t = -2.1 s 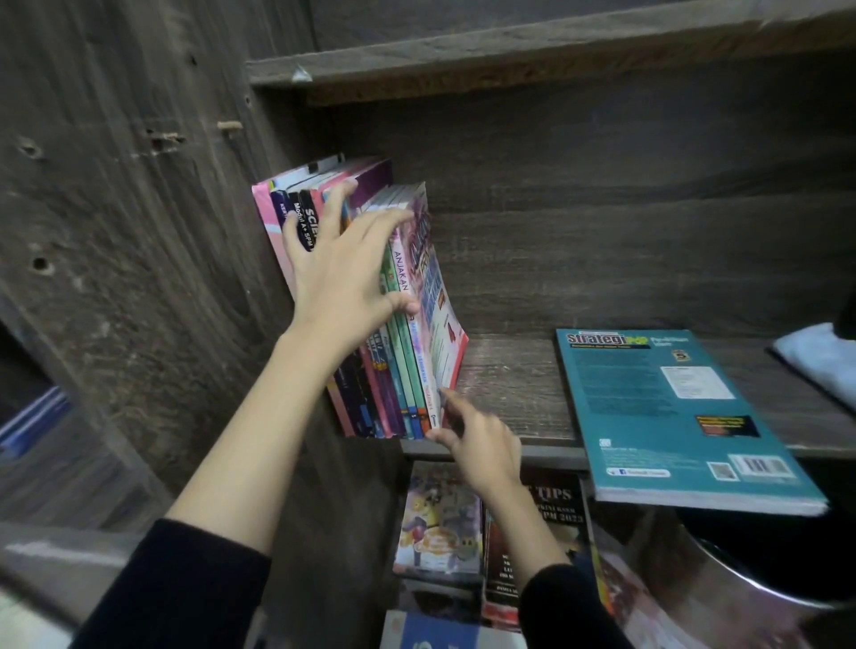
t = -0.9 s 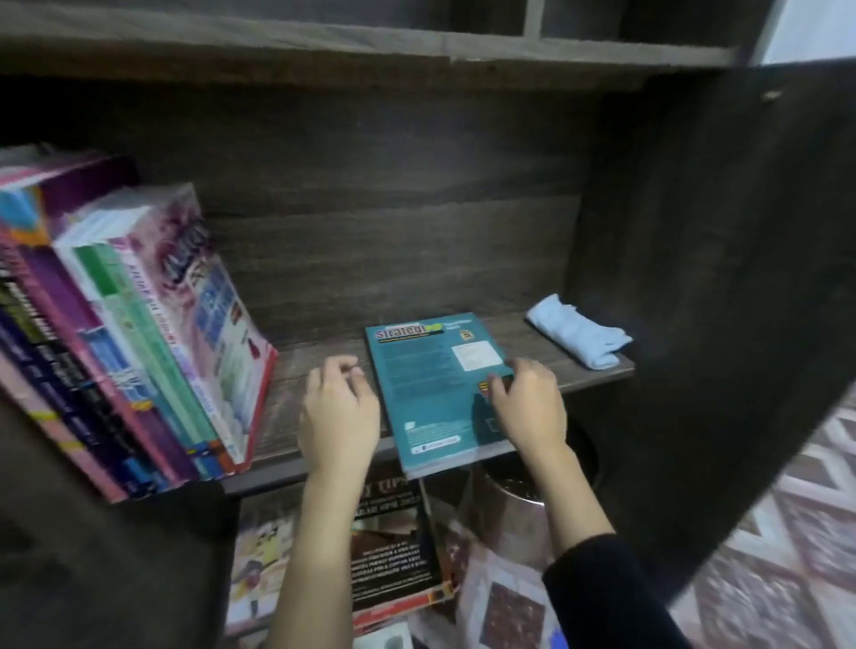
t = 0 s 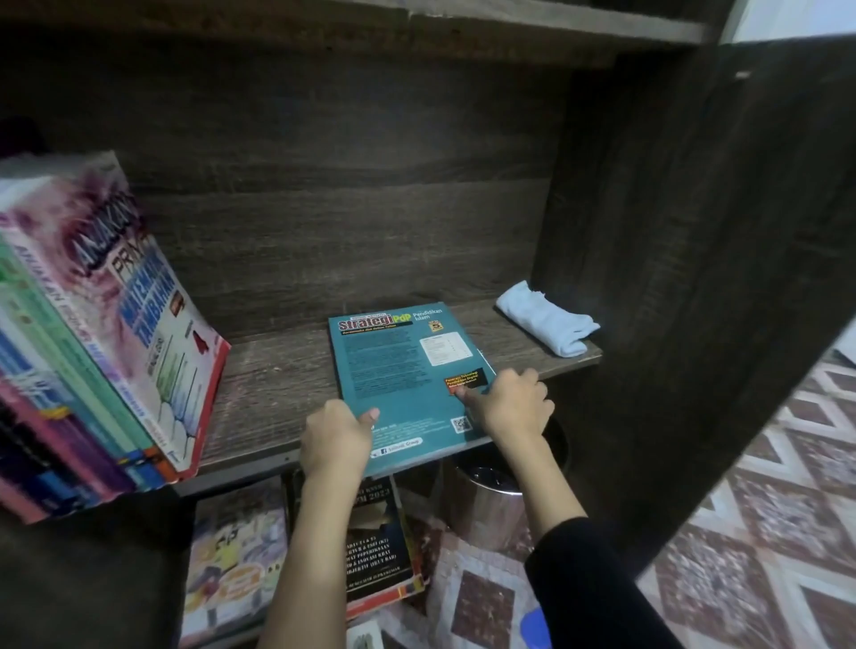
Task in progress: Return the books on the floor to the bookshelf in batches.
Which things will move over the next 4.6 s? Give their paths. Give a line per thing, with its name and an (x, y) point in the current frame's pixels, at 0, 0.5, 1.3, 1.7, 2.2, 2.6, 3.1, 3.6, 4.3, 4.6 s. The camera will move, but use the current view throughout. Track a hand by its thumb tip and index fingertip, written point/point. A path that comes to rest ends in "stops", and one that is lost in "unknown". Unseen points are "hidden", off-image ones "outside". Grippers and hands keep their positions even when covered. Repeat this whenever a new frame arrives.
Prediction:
teal Strategi PdP book: (408, 380) (399, 385) (328, 304) (182, 255) (45, 302) (83, 329) (92, 332) (96, 332) (105, 332) (112, 330)
left hand: (370, 403)/(350, 416) (330, 408)/(312, 412) (243, 358)/(230, 337) (186, 150)/(86, 44) (108, 289)/outside (133, 324)/(36, 179) (66, 297)/(23, 155) (92, 282)/(23, 169) (85, 269)/(21, 180) (84, 269)/(22, 185)
right hand: (454, 384)/(499, 382) (444, 401)/(454, 384) (372, 344)/(390, 296) (262, 341)/(285, 287) (161, 432)/(127, 360) (139, 474)/(158, 369) (194, 482)/(188, 414) (192, 475)/(191, 409) (192, 455)/(201, 412) (194, 445)/(206, 410)

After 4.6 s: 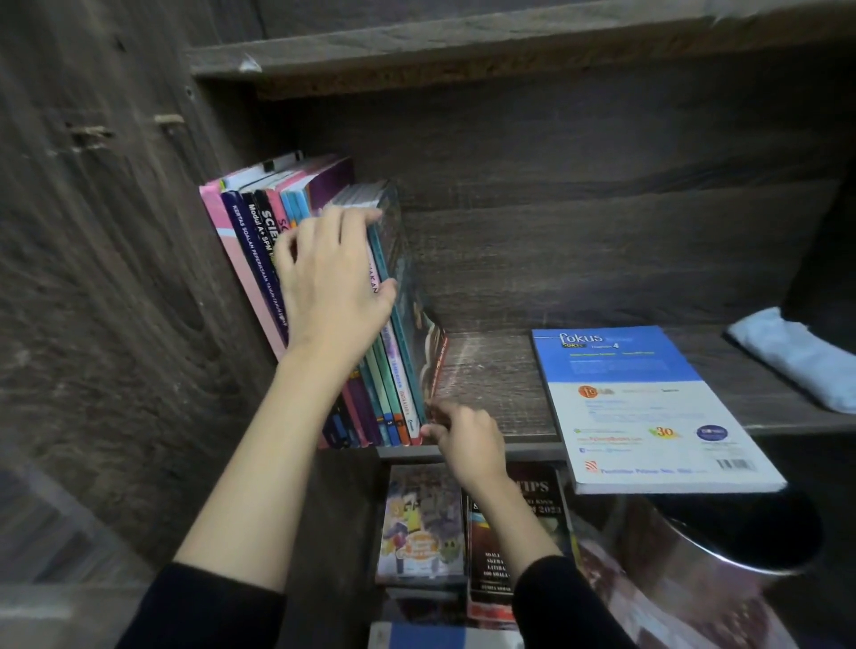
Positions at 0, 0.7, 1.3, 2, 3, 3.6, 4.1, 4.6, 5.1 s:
teal Strategi PdP book: (408, 318) (400, 341) stops
blue and white Fokus Biologi book: (639, 404) (639, 404) (623, 399) (611, 413) (563, 271) (422, 297) (410, 336) (415, 325) (417, 319)
left hand: (391, 271)/(368, 210) (471, 284)/(447, 227) (587, 415)/(546, 441) (555, 417)/(551, 437) (682, 142)/(539, 117) (451, 258)/(406, 171) (457, 320)/(401, 211) (428, 314)/(391, 209) (419, 287)/(390, 203)
right hand: (421, 419)/(429, 392) (545, 396)/(522, 374) (685, 415)/(734, 419) (662, 445)/(660, 430) (582, 347)/(615, 274) (446, 391)/(459, 337) (420, 467)/(431, 366) (424, 450)/(437, 382) (432, 430)/(445, 381)

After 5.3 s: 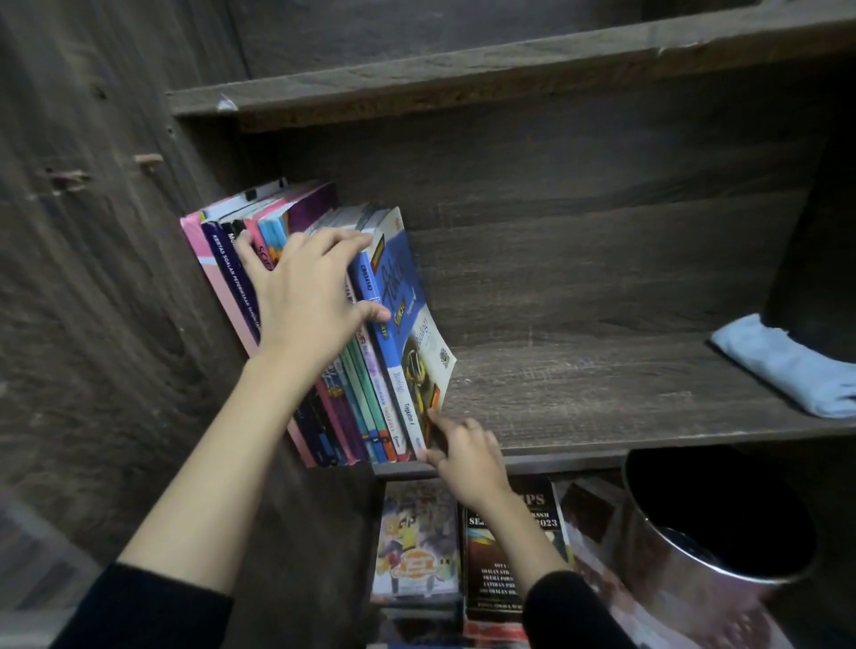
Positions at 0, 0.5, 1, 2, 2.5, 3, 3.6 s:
blue and white Fokus Biologi book: (407, 335) (407, 329) (407, 326) (418, 377) stops
left hand: (395, 301)/(364, 228) (385, 286)/(361, 224) (384, 286)/(360, 226) (387, 522)/(395, 510) outside/(434, 614) outside/(433, 622) outside/(430, 621)
right hand: (419, 441)/(431, 396) (420, 432)/(432, 399) (426, 435)/(434, 411) (429, 569)/(434, 559) outside/(458, 637) outside outside/(444, 648)

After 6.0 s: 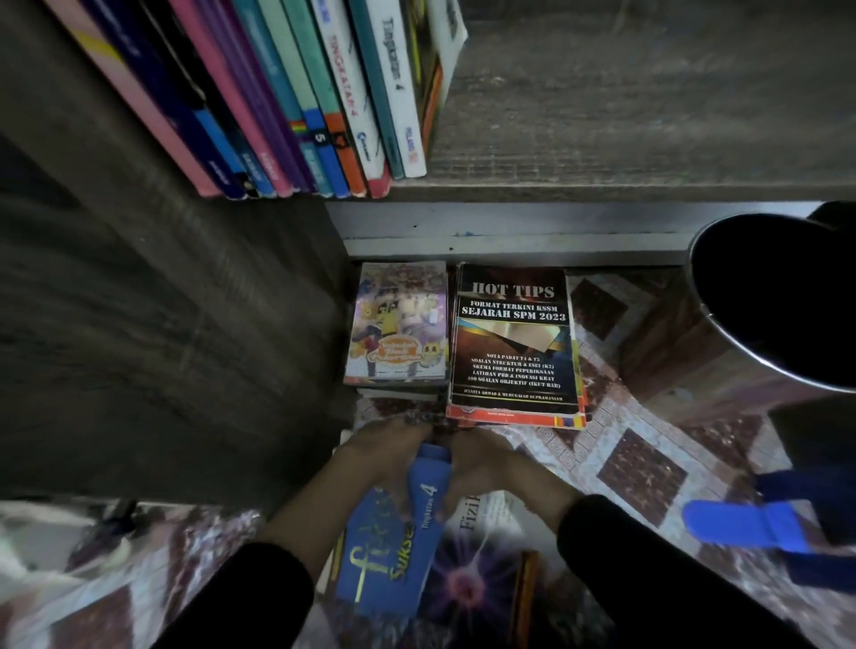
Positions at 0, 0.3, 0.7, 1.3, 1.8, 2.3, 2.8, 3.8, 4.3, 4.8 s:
stack of blue and white Fokus books: (435, 542) (457, 506) (711, 600) hidden outside (824, 85) outside hidden outside outside
blue and white Fokus Kimia book: hidden hidden hidden hidden hidden hidden hidden outside outside (846, 114)
left hand: (408, 513)/(426, 440) (418, 481)/(440, 392) (581, 412)/(662, 215) outside/(670, 77) (692, 65)/(711, 66) (706, 69)/(620, 100) (693, 90)/(629, 116) outside (729, 46)/(638, 18) (725, 53)/(694, 17)
right hand: (443, 521)/(450, 481) (450, 491)/(454, 421) (625, 452)/(691, 333) unknown

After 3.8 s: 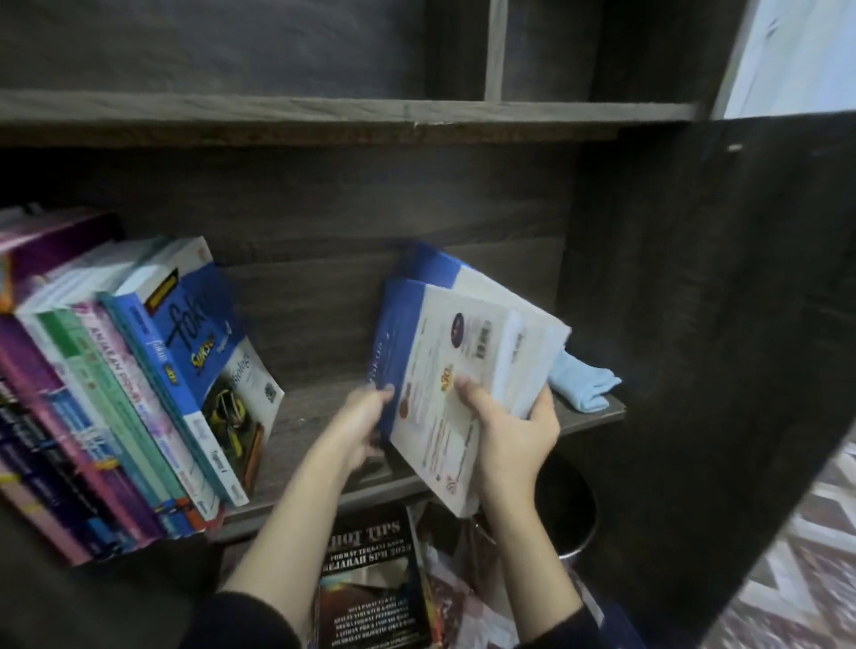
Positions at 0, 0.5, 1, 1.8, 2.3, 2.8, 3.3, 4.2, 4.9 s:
stack of blue and white Fokus books: (461, 375) (461, 421) (466, 428) (458, 437) (445, 435) (431, 434) stops
blue and white Fokus Kimia book: (441, 388) (453, 415) (461, 421) (449, 422) (439, 417) (440, 424) (397, 380) (197, 356) (221, 378)
left hand: (393, 384)/(388, 384) (400, 403)/(365, 387) (411, 395)/(396, 377) (400, 427)/(398, 412) (395, 427)/(395, 411) (381, 422)/(387, 403) (321, 399)/(329, 370) (188, 299)/(120, 186) (189, 363)/(164, 273)
right hand: (459, 374)/(493, 363) (485, 424)/(497, 423) (472, 448)/(487, 477) (517, 421)/(521, 430) (507, 418)/(517, 434) (480, 417)/(491, 420) (436, 416)/(439, 387) (215, 452)/(217, 382) (214, 506)/(230, 413)

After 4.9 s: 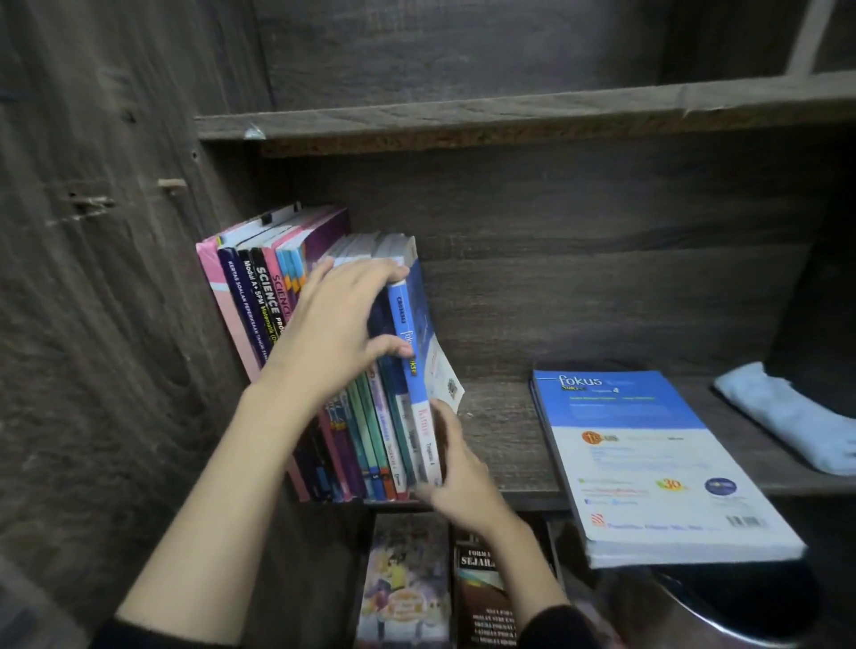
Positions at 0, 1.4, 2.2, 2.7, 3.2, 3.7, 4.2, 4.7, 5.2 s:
blue and white Fokus Kimia book: (649, 452) (649, 452) (629, 452) (633, 463) (623, 466) (628, 398) (570, 319) (462, 355) (450, 370)
left hand: (418, 349)/(405, 265) (412, 322)/(414, 228) (575, 447)/(543, 462) (558, 451)/(547, 463) (541, 459)/(556, 462) (545, 425)/(533, 415) (628, 221)/(524, 176) (452, 306)/(457, 252) (446, 321)/(436, 274)
right hand: (407, 481)/(424, 397) (454, 471)/(445, 421) (685, 448)/(737, 467) (661, 464)/(708, 480) (676, 478)/(674, 464) (654, 399)/(679, 376) (553, 382)/(576, 329) (445, 439)/(459, 384) (428, 439)/(448, 390)

